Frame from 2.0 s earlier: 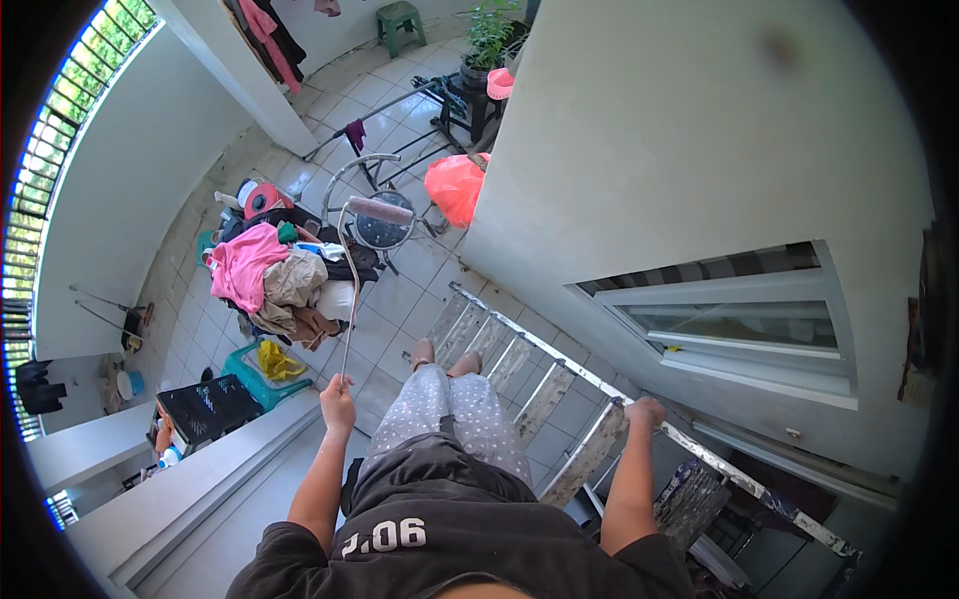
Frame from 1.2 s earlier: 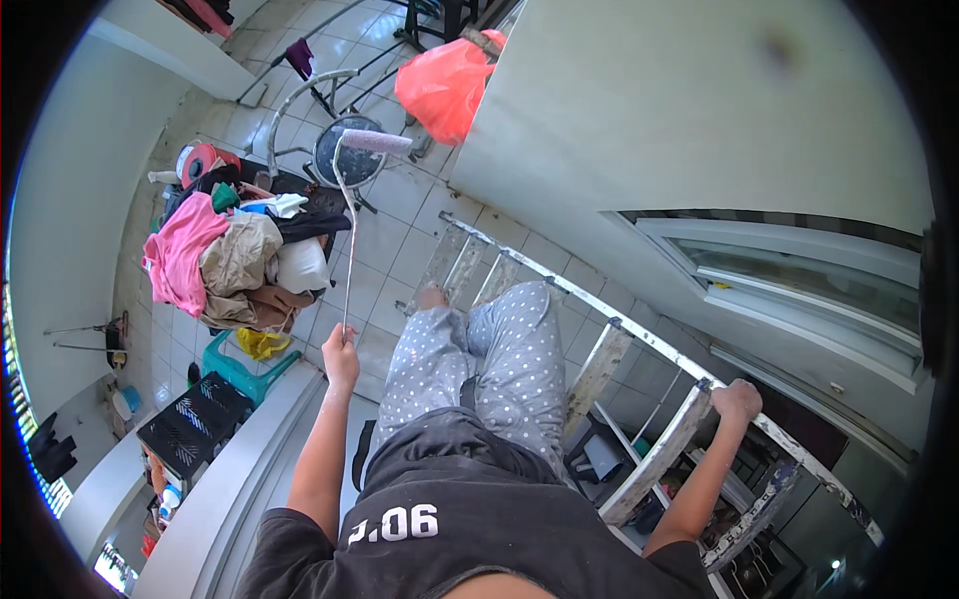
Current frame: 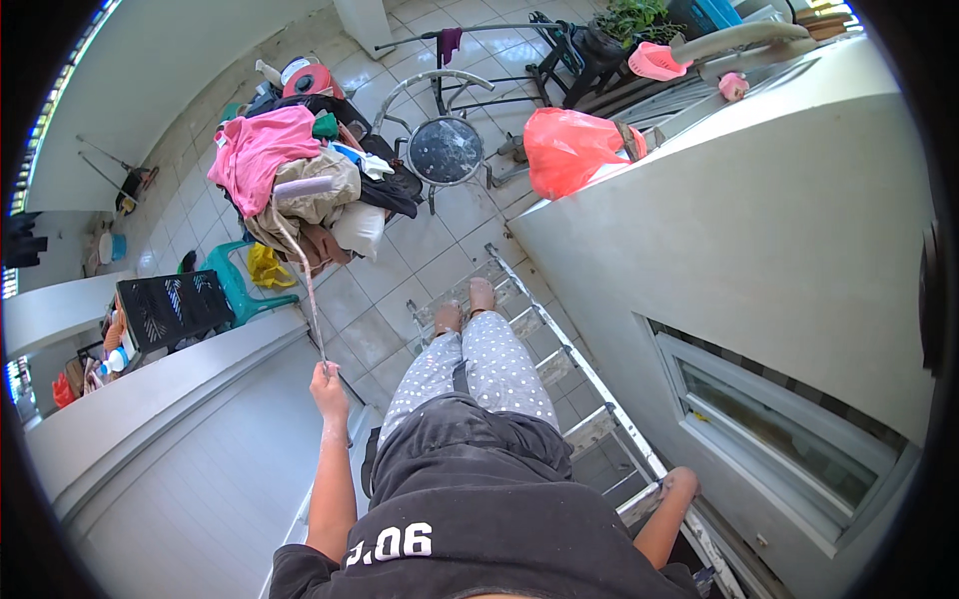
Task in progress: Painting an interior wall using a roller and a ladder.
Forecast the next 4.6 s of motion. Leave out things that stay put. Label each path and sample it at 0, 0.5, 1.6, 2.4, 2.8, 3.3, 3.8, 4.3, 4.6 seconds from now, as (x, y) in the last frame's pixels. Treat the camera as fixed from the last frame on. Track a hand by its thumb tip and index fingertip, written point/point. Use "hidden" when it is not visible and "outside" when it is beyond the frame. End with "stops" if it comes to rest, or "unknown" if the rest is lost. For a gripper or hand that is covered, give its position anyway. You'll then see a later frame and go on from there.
long-handled paint roller with lilac sleeve: (309, 277) (320, 266) (304, 343) (233, 276) (200, 229) (155, 194) (119, 196) (112, 198) (113, 189)
left hand: (332, 365)/(337, 370) (356, 346)/(365, 352) (346, 371)/(352, 371) (262, 306)/(270, 305) (216, 264)/(223, 267) (170, 221)/(174, 219) (132, 203)/(137, 198) (122, 193)/(126, 189) (114, 201)/(118, 198)
right hand: (666, 493)/(668, 492) (662, 223)/(660, 200) (702, 162)/(697, 137) (237, 180)/(235, 185) (185, 238)/(181, 239) (186, 245)/(193, 236) (147, 213)/(154, 210) (133, 196)/(132, 196) (125, 186)/(125, 185)

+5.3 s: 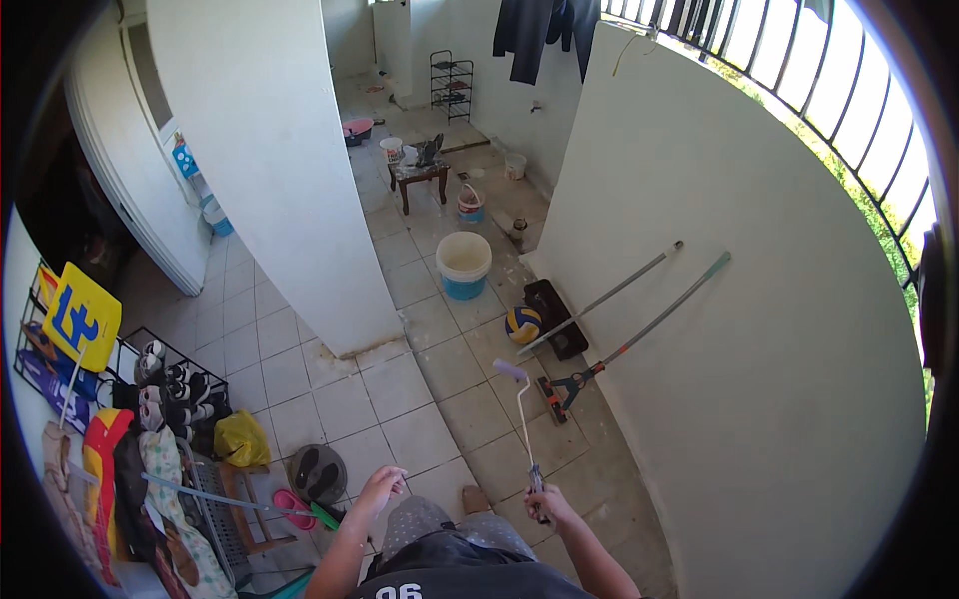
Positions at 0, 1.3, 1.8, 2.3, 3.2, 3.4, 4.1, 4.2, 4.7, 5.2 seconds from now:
long-handled paint roller with lilac sleeve: (526, 431) (545, 553) outside outside hidden hidden hidden hidden hidden hidden
left hand: (398, 473)/(404, 475) (516, 443)/(514, 446) outside outside unknown
right hand: (528, 501)/(527, 492) (468, 538)/(480, 543) outside outside outside unknown

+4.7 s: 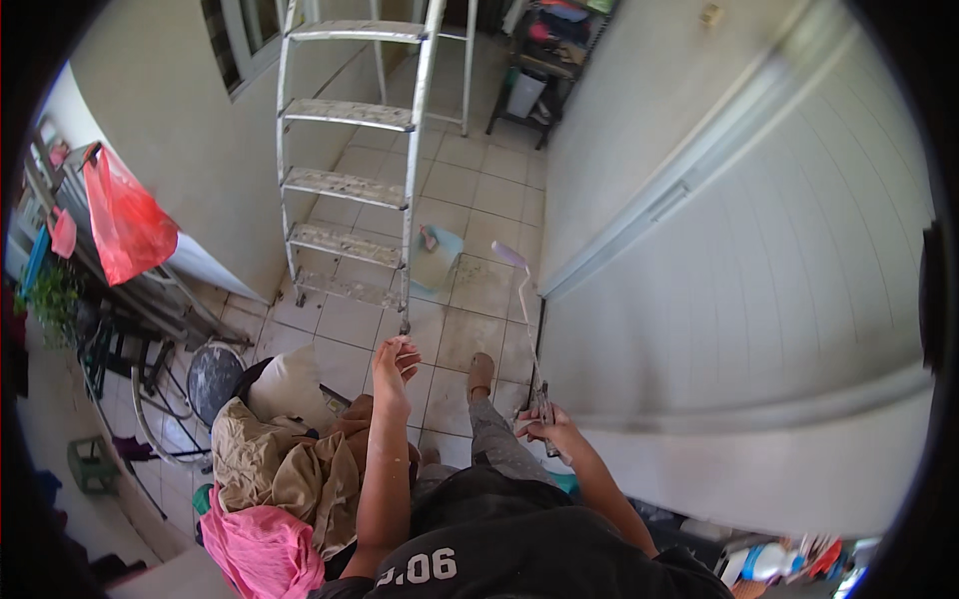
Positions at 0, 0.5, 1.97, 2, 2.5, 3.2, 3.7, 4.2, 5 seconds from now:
long-handled paint roller with lilac sleeve: (529, 329) (502, 279) (458, 246) (459, 247) (452, 262) (457, 250) stops
left hand: (394, 342)/(403, 340) (385, 332)/(392, 334) (540, 224)/(542, 233) (545, 227)/(547, 237) (484, 275)/(483, 285) (486, 276)/(483, 285) (486, 280)/(484, 289) (485, 280)/(482, 288) (493, 286)/(490, 294)
right hand: (529, 429)/(528, 413) (528, 319)/(531, 319) (486, 237)/(488, 239) (485, 238)/(487, 241) (469, 255)/(468, 256) (474, 237)/(475, 240) (472, 238)/(473, 242) (471, 234)/(474, 237) (473, 233)/(478, 235)

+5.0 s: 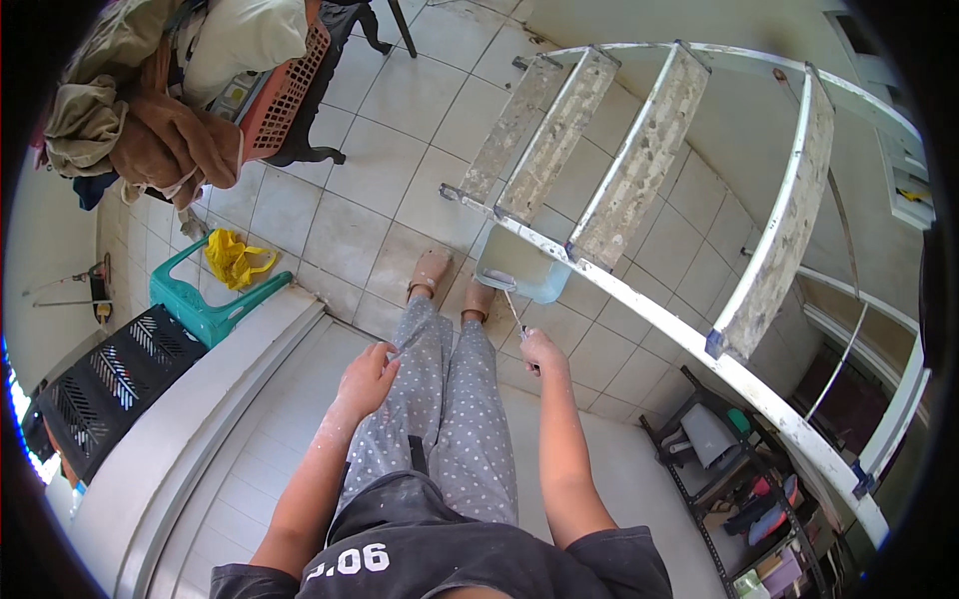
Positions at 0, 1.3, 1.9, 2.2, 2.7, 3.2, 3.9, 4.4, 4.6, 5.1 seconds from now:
long-handled paint roller with lilac sleeve: (515, 314) (512, 325) (510, 322) (523, 309) (433, 330) (228, 313) (76, 458) (77, 499) hidden hidden
left hand: (395, 364)/(392, 352) (389, 367)/(384, 356) (386, 369)/(382, 358) (387, 374)/(386, 363) (331, 387)/(332, 383) (250, 392)/(255, 388) (234, 395)/(235, 386) (284, 459)/(282, 452) (293, 469)/(290, 462) (274, 470)/(272, 462)
right hand: (527, 340)/(524, 345) (530, 356)/(526, 354) (528, 350)/(524, 353) (537, 337)/(536, 339) (553, 387)/(562, 372) (319, 281)/(308, 252) (96, 369)/(94, 358) (103, 427)/(94, 415) unknown

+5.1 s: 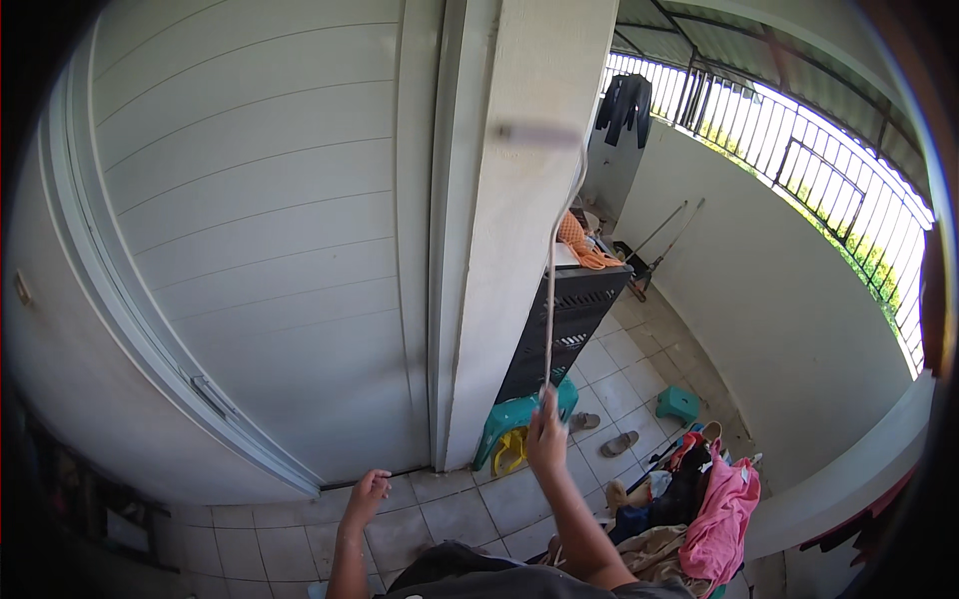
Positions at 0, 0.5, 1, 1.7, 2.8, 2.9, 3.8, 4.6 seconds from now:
long-handled paint roller with lilac sleeve: (551, 277) (574, 173) (527, 363) (561, 245) (550, 337) (543, 360) (591, 276) (578, 290)
left hand: (384, 478)/(389, 475) (405, 471)/(410, 468) (396, 499)/(398, 496) (410, 482)/(414, 477) (407, 505)/(410, 501) (403, 508)/(406, 505) (400, 506)/(403, 503) (399, 499)/(403, 496)
right hand: (535, 415)/(550, 387) (559, 335)/(581, 297) (527, 476)/(538, 451) (549, 388)/(562, 360) (541, 461)/(556, 433) (538, 478)/(554, 450) (571, 398)/(573, 416) (560, 405)/(561, 420)

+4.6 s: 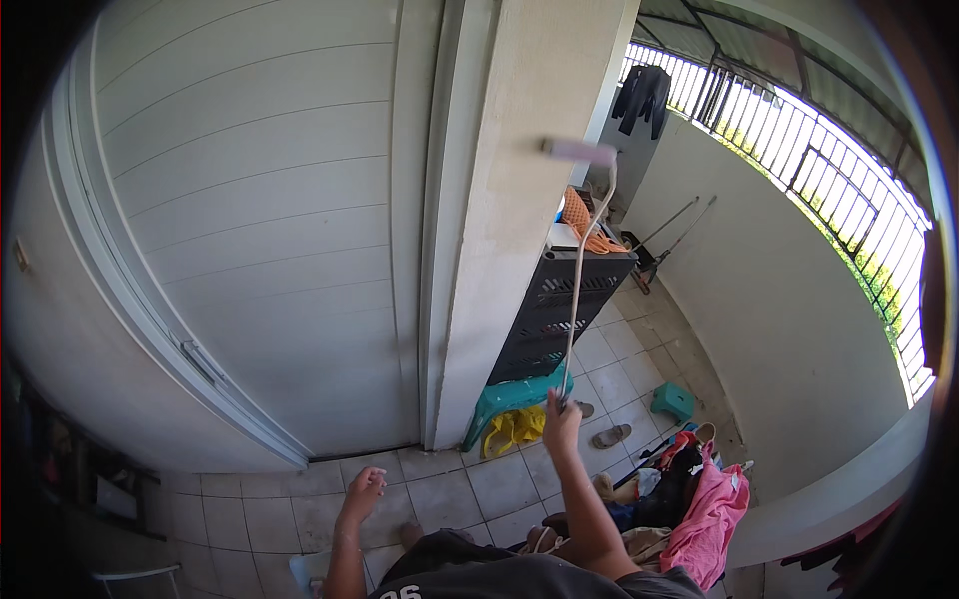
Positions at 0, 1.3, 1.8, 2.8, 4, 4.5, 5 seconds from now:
long-handled paint roller with lilac sleeve: (578, 273) (533, 365) (514, 376) (540, 338) (516, 366) (538, 267) (530, 288)
left hand: (380, 477)/(384, 474) (362, 515)/(364, 513) (400, 515)/(401, 513) (369, 487)/(373, 484) (391, 475)/(395, 472) (401, 451)/(406, 447) (404, 457)/(409, 453)
right hand: (551, 392)/(551, 408) (525, 469)/(524, 488) (523, 480)/(527, 490) (539, 475)/(551, 441) (527, 497)/(536, 464) (532, 425)/(546, 386) (532, 443)/(547, 403)

